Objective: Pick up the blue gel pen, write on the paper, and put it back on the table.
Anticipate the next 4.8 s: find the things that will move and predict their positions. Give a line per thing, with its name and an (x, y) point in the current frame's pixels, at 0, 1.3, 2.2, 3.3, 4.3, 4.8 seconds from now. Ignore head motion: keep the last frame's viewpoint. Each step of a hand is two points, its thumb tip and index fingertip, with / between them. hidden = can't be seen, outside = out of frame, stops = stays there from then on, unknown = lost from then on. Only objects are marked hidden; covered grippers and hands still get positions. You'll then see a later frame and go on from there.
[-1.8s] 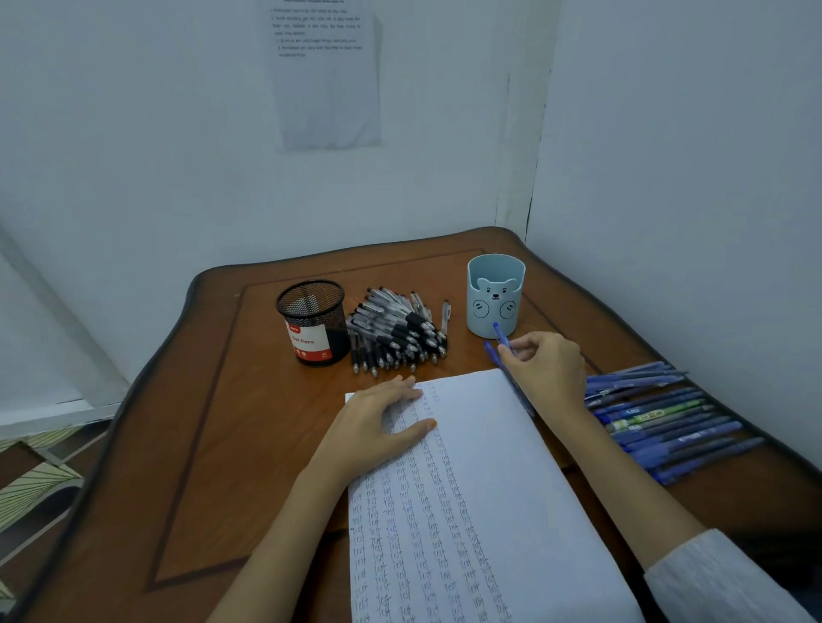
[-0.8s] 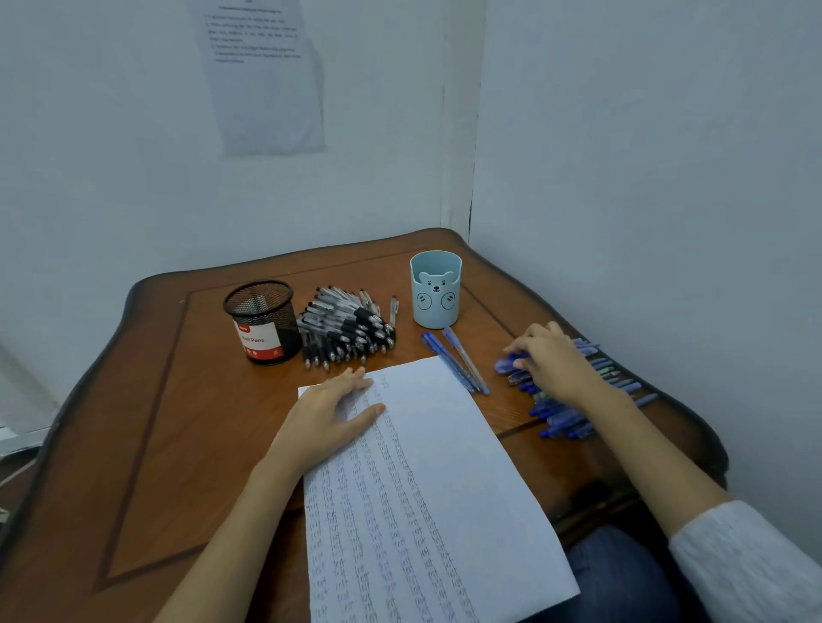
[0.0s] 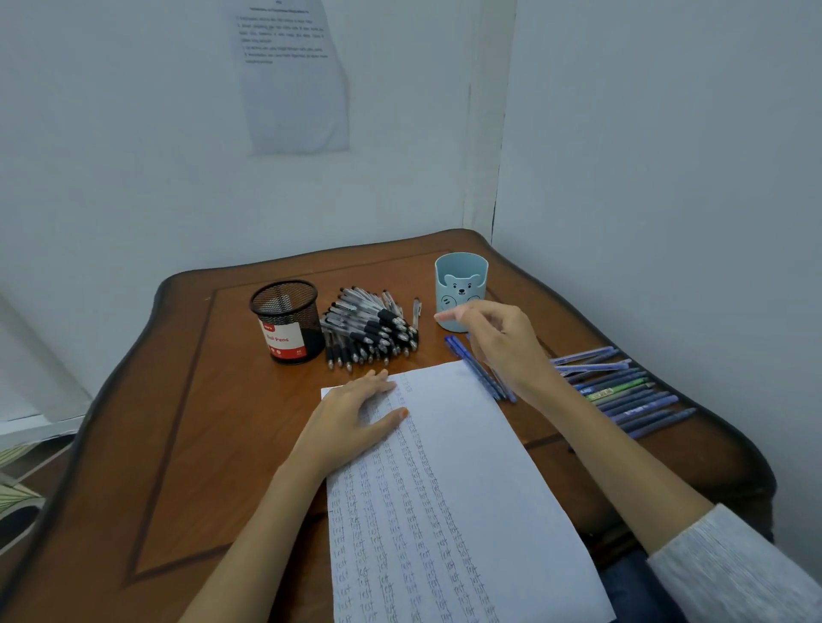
blue retractable pen: (485, 335) (444, 346) (444, 348) (442, 344) (431, 342) (475, 374)
right hand: (454, 306)/(437, 313) (423, 360)/(434, 368) (422, 362)/(433, 369) (443, 316)/(427, 333) (426, 344)/(425, 333) (475, 353)/(482, 342)

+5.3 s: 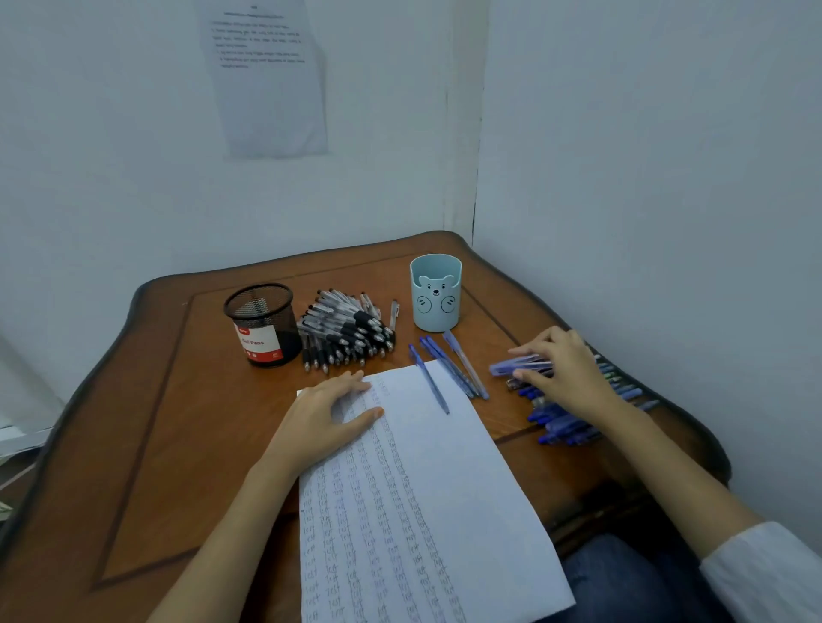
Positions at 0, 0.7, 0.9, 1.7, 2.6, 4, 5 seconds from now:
translucent light blue capped pen: (536, 367) (474, 355) (445, 374) (396, 394) (438, 353) (424, 356) (428, 354)
left hand: (381, 412)/(375, 381) (382, 411)/(374, 379) (382, 412)/(376, 378) (359, 391)/(366, 390) (357, 393)/(354, 389) stops
right hand: (515, 366)/(511, 346) (463, 351)/(460, 344) (426, 370)/(420, 359) (368, 391)/(369, 384) (392, 330)/(389, 355) (399, 365)/(410, 371) (402, 364)/(414, 370)

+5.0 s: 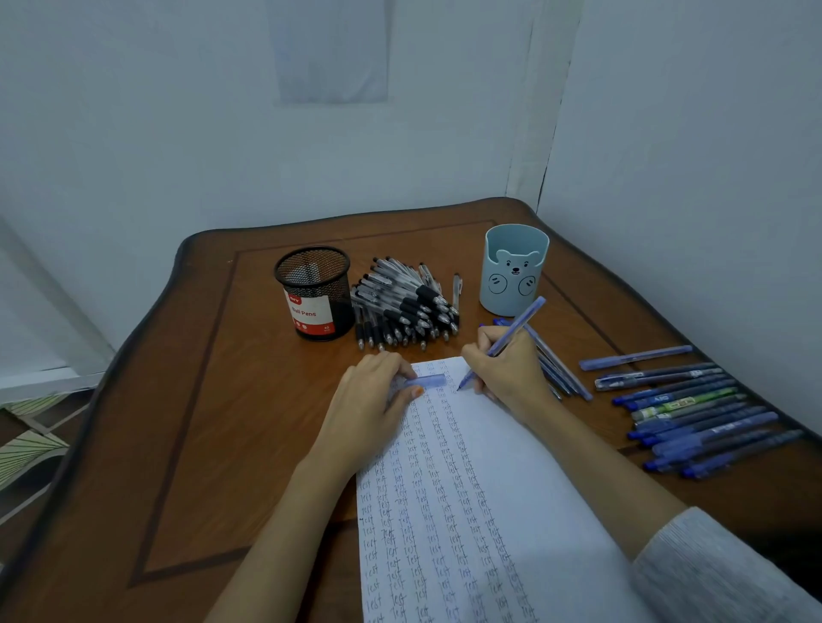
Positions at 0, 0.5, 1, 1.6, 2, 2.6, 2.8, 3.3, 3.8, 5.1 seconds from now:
translucent light blue capped pen: (502, 343) (513, 330) (481, 337) (465, 343) (459, 351) (461, 375) (499, 349) (535, 359) stops
translucent light blue capped pen: (636, 357) (636, 357) (636, 357) (636, 357) (636, 357) (636, 357) (636, 357) (636, 357) (617, 359) (474, 396)
white sheet of paper with handwriting: (475, 487) (475, 487) (475, 487) (475, 487) (475, 487) (475, 487) (475, 487) (481, 485) (494, 485) (496, 480)
left hand: (421, 385)/(417, 380) (420, 378)/(418, 373) (417, 365)/(416, 360) (398, 361)/(404, 352) (398, 369)/(405, 359) (410, 369)/(421, 358) (423, 371)/(424, 370) (446, 403)/(436, 363) (460, 403)/(438, 362) (461, 395)/(458, 389)
right hand: (470, 352)/(488, 363) (477, 305)/(481, 346) (454, 326)/(456, 345) (451, 346)/(441, 342) (447, 357)/(439, 347) (474, 380)/(465, 369) (508, 360)/(508, 353) (541, 350)/(541, 344) (624, 352)/(609, 341) (463, 397)/(453, 388)

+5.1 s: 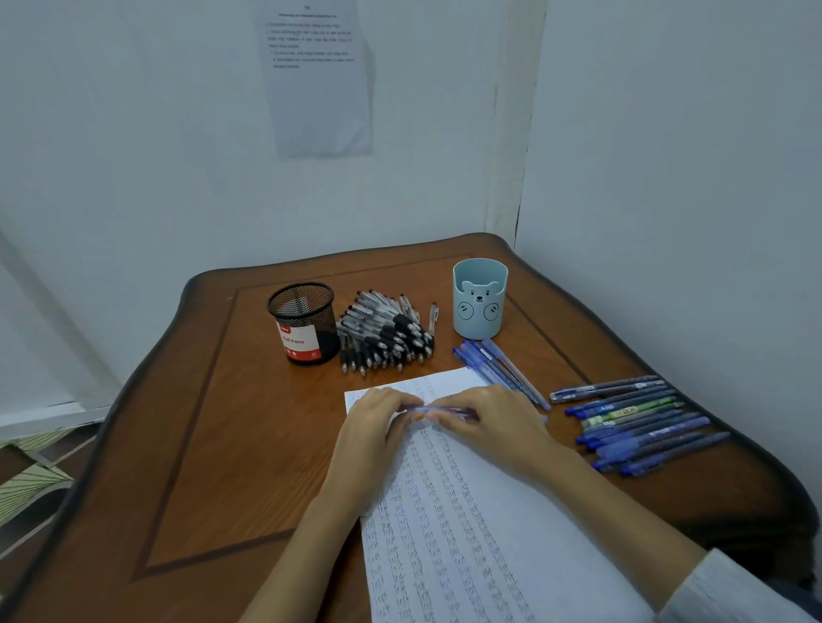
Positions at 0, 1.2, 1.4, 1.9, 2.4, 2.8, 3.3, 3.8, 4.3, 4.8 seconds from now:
translucent light blue capped pen: (443, 411) (474, 352) (474, 357) (471, 361) (473, 361) (475, 360) (485, 352) (472, 351) (453, 356) (442, 363)
left hand: (425, 408)/(425, 403) (395, 385)/(398, 384) (396, 385)/(397, 383) (397, 384)/(398, 383) (398, 385)/(398, 384) (398, 385)/(397, 383) (398, 385)/(398, 384) (405, 381)/(410, 376) (401, 376)/(406, 370) (389, 371)/(395, 368)
right hand: (428, 409)/(422, 403) (434, 349)/(459, 378) (435, 360)/(459, 379) (444, 373)/(456, 383) (448, 376)/(461, 382) (448, 374)/(462, 382) (447, 351)/(465, 373) (460, 337)/(445, 357) (427, 355)/(426, 363) (423, 366)/(420, 361)

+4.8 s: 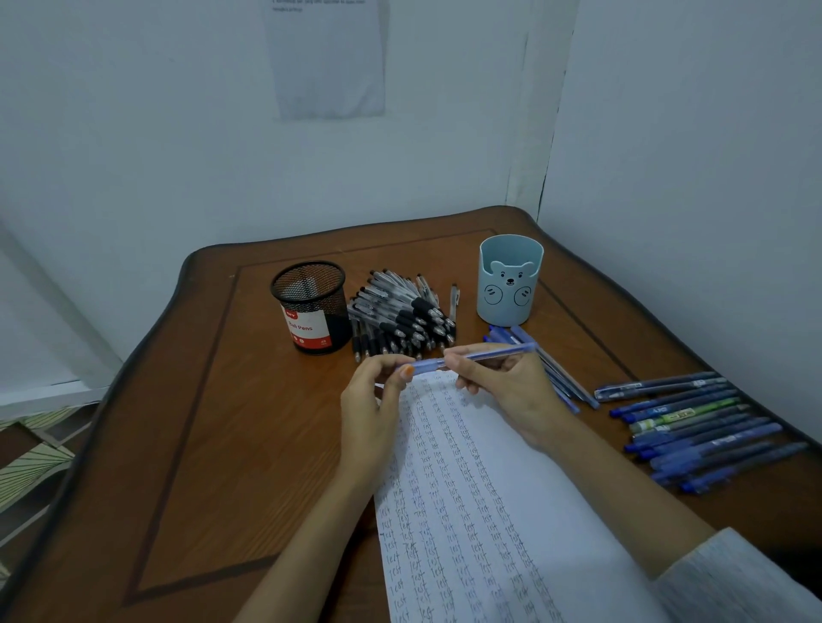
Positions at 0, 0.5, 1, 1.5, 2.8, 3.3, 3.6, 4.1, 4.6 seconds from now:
translucent light blue capped pen: (471, 357) (473, 357) (477, 374) (543, 362) (537, 371) hidden hidden hidden hidden
blue gel pen with white lettering: (663, 388) (663, 388) (663, 388) (663, 388) (606, 379) (541, 371) (517, 367) (523, 345) (515, 354)
left hand: (409, 365)/(416, 361) (409, 366)/(417, 359) (414, 364)/(421, 355) (449, 404)/(450, 381) (470, 427)/(455, 379) (471, 428)/(457, 390) (475, 423)/(457, 400) (468, 420)/(454, 398) (468, 421)/(454, 396)
right hand: (449, 361)/(445, 353) (448, 360)/(443, 355) (509, 385)/(504, 378) (555, 356)/(555, 354) (605, 397)/(610, 388) (513, 367)/(523, 399) (496, 333)/(497, 371) (483, 331)/(485, 359) (461, 360)/(491, 385)

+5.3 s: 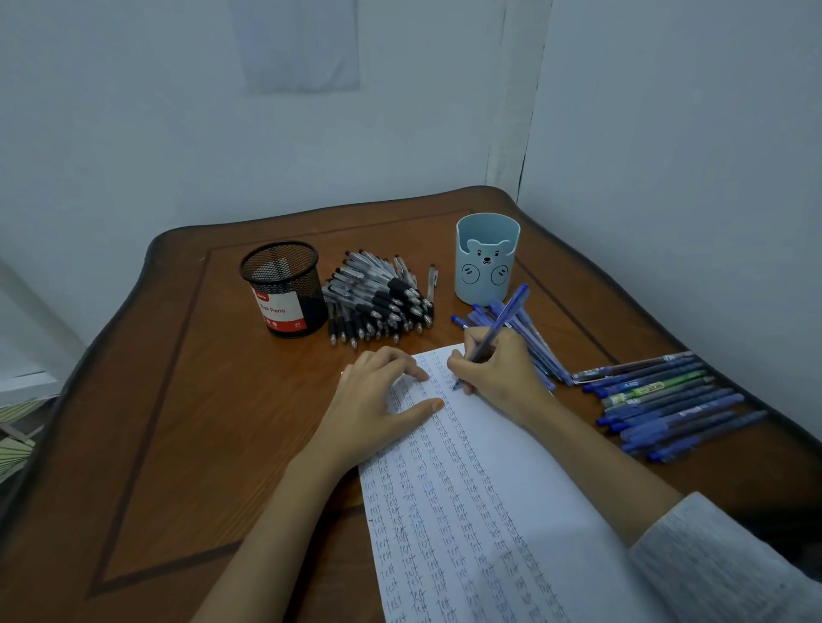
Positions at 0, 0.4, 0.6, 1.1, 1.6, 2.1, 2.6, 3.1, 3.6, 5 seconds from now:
blue gel pen with white lettering: (492, 337) (492, 336) (501, 332) (497, 335) (502, 331) (487, 331) (488, 349) (513, 341) (512, 339) hidden
clear-barreled pen: (632, 366) (632, 366) (632, 366) (632, 366) (632, 366) (632, 366) (632, 366) (632, 366) (632, 366) (493, 390)
right hand: (454, 355)/(470, 366) (457, 359)/(472, 366) (464, 351)/(475, 361) (459, 354)/(472, 365) (455, 344)/(471, 362) (474, 310)/(459, 313) (460, 339)/(467, 321) (489, 349)/(496, 330) (501, 334)/(511, 316) (463, 374)/(452, 368)

